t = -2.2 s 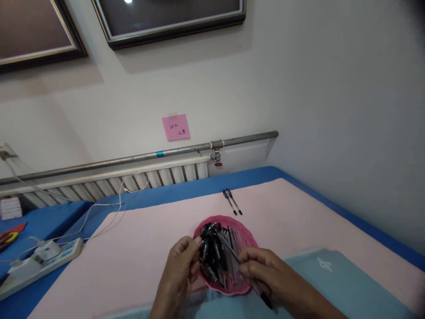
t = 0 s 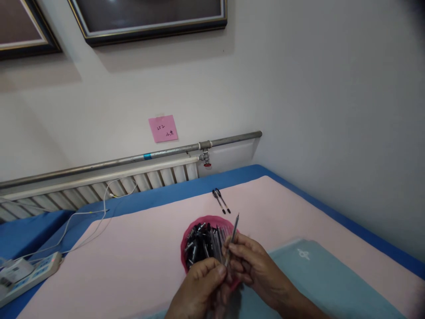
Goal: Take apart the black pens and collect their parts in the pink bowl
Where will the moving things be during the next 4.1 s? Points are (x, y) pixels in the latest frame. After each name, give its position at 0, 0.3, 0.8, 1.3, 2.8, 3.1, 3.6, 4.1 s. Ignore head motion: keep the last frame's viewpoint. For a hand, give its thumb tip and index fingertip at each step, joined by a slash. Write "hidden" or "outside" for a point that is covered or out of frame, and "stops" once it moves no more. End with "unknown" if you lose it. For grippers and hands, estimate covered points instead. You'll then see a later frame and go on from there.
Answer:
black pen with clear barrel: (230, 248) (238, 239) (217, 282) (221, 261) hidden hidden hidden hidden
black pen with clear barrel: (223, 200) (223, 200) (223, 200) (223, 200) (221, 199) (230, 199) (211, 262) (231, 262)
left hand: (225, 262)/(227, 281) (216, 256)/(223, 273) (179, 234)/(182, 240) (196, 238)/(196, 254) (201, 243)/(203, 244) (199, 239)/(201, 241) (196, 237)/(203, 239) (183, 237)/(175, 254)
right hand: (227, 244)/(227, 246) (235, 237)/(233, 237) (234, 293)/(227, 298) (224, 252)/(218, 241) (228, 204)/(227, 205) (236, 206)/(236, 207) (224, 268)/(221, 267) (230, 262)/(233, 266)

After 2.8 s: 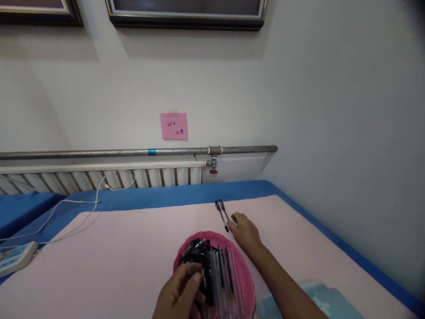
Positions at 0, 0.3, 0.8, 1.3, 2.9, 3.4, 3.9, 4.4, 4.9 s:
black pen with clear barrel: (226, 213) (236, 215) (212, 303) (239, 309) outside outside outside outside (231, 311)
thin black ink refill: hidden hidden hidden hidden hidden hidden (181, 272) (197, 284) hidden
left hand: (200, 268)/(201, 267) (198, 264)/(199, 263) (196, 264)/(203, 264) (179, 258)/(167, 278) (197, 270)/(204, 271) (194, 268)/(201, 269) (167, 250)/(157, 270) (187, 258)/(179, 280) (191, 264)/(185, 280)
right hand: (232, 220)/(231, 220) (242, 224)/(241, 226) (228, 314)/(223, 310) (235, 305)/(238, 311) outside (221, 309)/outside (239, 315)/outside (233, 313)/outside (226, 296)/(224, 306)

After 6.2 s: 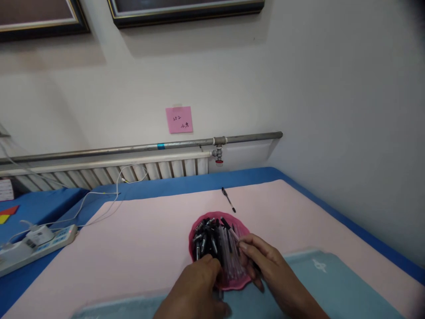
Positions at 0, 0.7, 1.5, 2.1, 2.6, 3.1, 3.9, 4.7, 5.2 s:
black pen with clear barrel: (246, 251) (245, 254) (236, 264) (249, 239) (250, 249) (254, 248) (263, 240) hidden hidden
left hand: (224, 308)/(221, 286) (215, 258)/(216, 261) (193, 224)/(190, 238) (241, 267)/(237, 273) (239, 272)/(240, 279) (245, 260)/(239, 279) (220, 243)/(220, 263) (207, 242)/(207, 255) (205, 239)/(207, 252)
right hand: (240, 241)/(242, 253) (240, 245)/(240, 256) (235, 265)/(241, 280) (247, 245)/(248, 248) (245, 247)/(250, 259) (249, 247)/(252, 255) (256, 237)/(262, 249) (245, 235)/(248, 246) (234, 204)/(234, 205)

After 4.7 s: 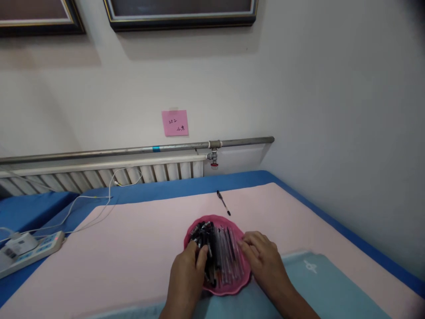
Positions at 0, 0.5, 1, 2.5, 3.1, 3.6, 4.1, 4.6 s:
black pen with clear barrel: (224, 203) (223, 202) (220, 231) (219, 271) (218, 273) (219, 272) (220, 272) (240, 254)
left hand: (201, 246)/(201, 260) (199, 243)/(202, 257) (194, 231)/(199, 235) (202, 238)/(208, 242) (199, 236)/(204, 239) (200, 237)/(205, 240) (200, 236)/(205, 239) (199, 234)/(195, 251)
right hand: (239, 239)/(242, 249) (228, 207)/(229, 208) (231, 230)/(227, 233) (223, 283)/(229, 297) (222, 274)/(219, 288) unknown

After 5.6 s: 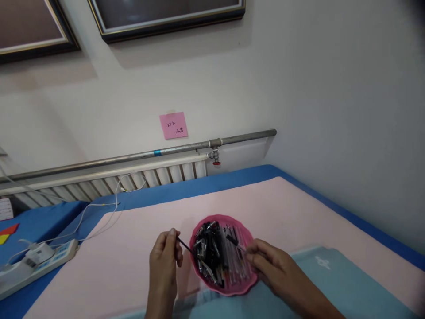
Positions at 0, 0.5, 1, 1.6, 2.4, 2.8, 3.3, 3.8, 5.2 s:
black pen with clear barrel: (248, 253) (246, 255) (238, 262) (241, 257) (216, 255) (213, 254) (211, 252) (203, 245) hidden
left hand: (176, 227)/(179, 235) (206, 235)/(204, 227) (219, 244)/(223, 245) (194, 232)/(191, 242) (208, 241)/(214, 246) (206, 238)/(210, 245) (205, 238)/(209, 245) (199, 234)/(200, 247) (211, 234)/(211, 246)
right hand: (245, 254)/(250, 263) (244, 254)/(247, 262) (236, 261)/(239, 270) (239, 256)/(239, 267) (232, 271)/(233, 287) (230, 264)/(227, 285) (228, 267)/(230, 284) (228, 273)/(234, 278) (246, 248)/(239, 251)

